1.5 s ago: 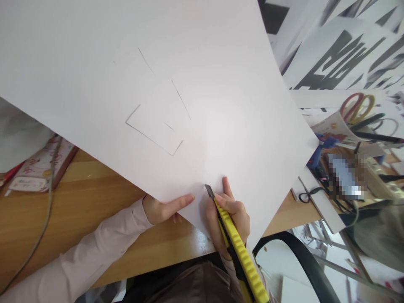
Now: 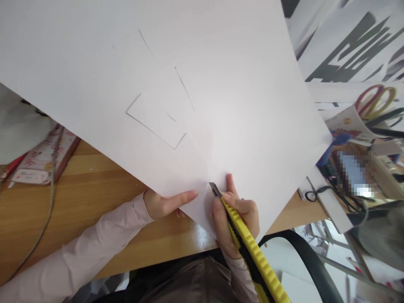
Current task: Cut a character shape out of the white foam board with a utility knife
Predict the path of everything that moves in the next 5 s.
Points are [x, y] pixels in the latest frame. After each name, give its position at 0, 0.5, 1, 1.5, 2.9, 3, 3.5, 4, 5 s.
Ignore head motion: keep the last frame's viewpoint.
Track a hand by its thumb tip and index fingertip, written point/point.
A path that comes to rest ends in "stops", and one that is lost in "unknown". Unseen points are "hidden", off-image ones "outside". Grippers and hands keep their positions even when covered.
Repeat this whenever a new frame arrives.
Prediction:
white foam board: [189, 84] [189, 90] [190, 93] [189, 95] [189, 93] [189, 93] [188, 93] [183, 109] [209, 229]
yellow utility knife: [247, 244] [242, 232] [235, 230] [234, 230] [237, 230] [237, 230] [247, 234] [256, 238] outside
left hand: [198, 193]/[191, 205] [197, 194]/[189, 207] [199, 195]/[190, 206] [197, 195]/[192, 205] [195, 197]/[184, 209] [196, 197]/[185, 210] [197, 195]/[196, 193] [194, 192]/[194, 170] outside/[163, 274]

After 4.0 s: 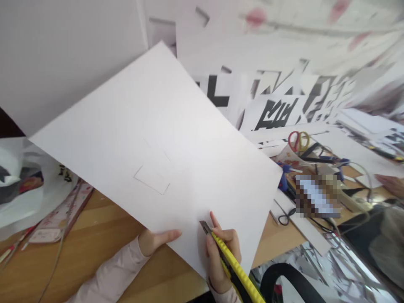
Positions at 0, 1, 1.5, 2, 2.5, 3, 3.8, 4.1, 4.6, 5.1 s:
white foam board: [172, 160] [181, 228] [190, 236] [198, 243] [202, 242] [206, 232] stops
yellow utility knife: [231, 263] outside outside outside [268, 282] [246, 255] [227, 251] [225, 244] [223, 242] [223, 240]
left hand: [180, 228]/[182, 209] outside/[153, 301] unknown

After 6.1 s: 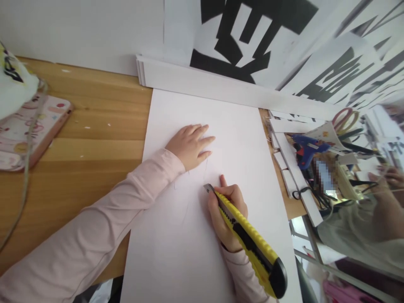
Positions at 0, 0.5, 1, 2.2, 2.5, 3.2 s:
yellow utility knife: [245, 232] [253, 234] [255, 231] [229, 239] [229, 239] [238, 247]
right hand: [211, 195]/[213, 194] [218, 193]/[222, 193] [216, 191]/[221, 193] [209, 197]/[208, 198] [209, 198]/[207, 202] [212, 206]/[212, 212]

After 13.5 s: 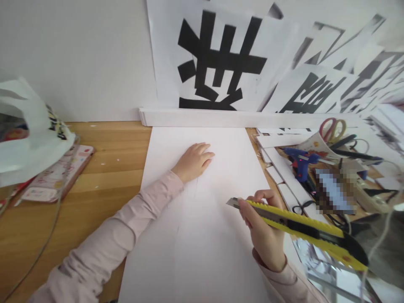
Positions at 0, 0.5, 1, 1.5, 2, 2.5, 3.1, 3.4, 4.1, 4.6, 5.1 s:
yellow utility knife: [295, 227] [251, 199] [247, 211] [235, 196] [234, 199] [235, 207] [239, 207] [241, 207] [236, 206] [232, 213] [237, 209]
left hand: [209, 160]/[213, 156] [206, 158]/[211, 153] [205, 157]/[211, 154] [199, 153]/[201, 152] [198, 154]/[196, 160] stops
right hand: [240, 197]/[255, 204] [219, 178]/[221, 179] [209, 199]/[212, 198] [203, 199]/[204, 197] [202, 202]/[202, 199] [203, 204]/[202, 204] [209, 206]/[208, 206] [210, 205]/[211, 207] [205, 206]/[203, 202] [202, 206]/[199, 205] [206, 204]/[207, 208]

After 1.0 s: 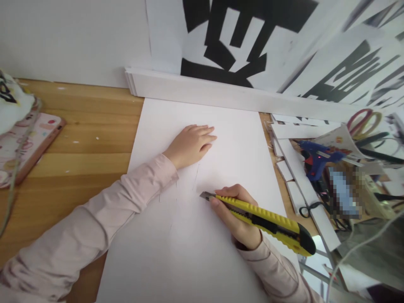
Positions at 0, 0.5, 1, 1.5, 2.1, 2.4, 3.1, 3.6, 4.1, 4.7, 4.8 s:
yellow utility knife: [260, 219] [246, 200] [245, 203] [246, 213] [251, 213] [253, 213] [247, 212] [242, 220] [248, 216] [248, 209] [246, 209]
left hand: [209, 143]/[217, 140] [202, 138]/[204, 137] [201, 140]/[198, 146] [199, 140]/[197, 146] [198, 141]/[198, 146] [198, 140]/[197, 147] [200, 141]/[197, 147] [200, 141]/[198, 147] [199, 140]/[197, 147] [200, 140]/[199, 144] [200, 140]/[200, 144]
right hand: [211, 197]/[216, 196] [204, 197]/[205, 195] [202, 200]/[203, 197] [203, 202]/[203, 203] [210, 203]/[209, 206] [212, 203]/[213, 207] [205, 204]/[204, 201] [202, 203]/[199, 205] [207, 202]/[208, 210] [205, 200]/[206, 200] [203, 200]/[203, 199]

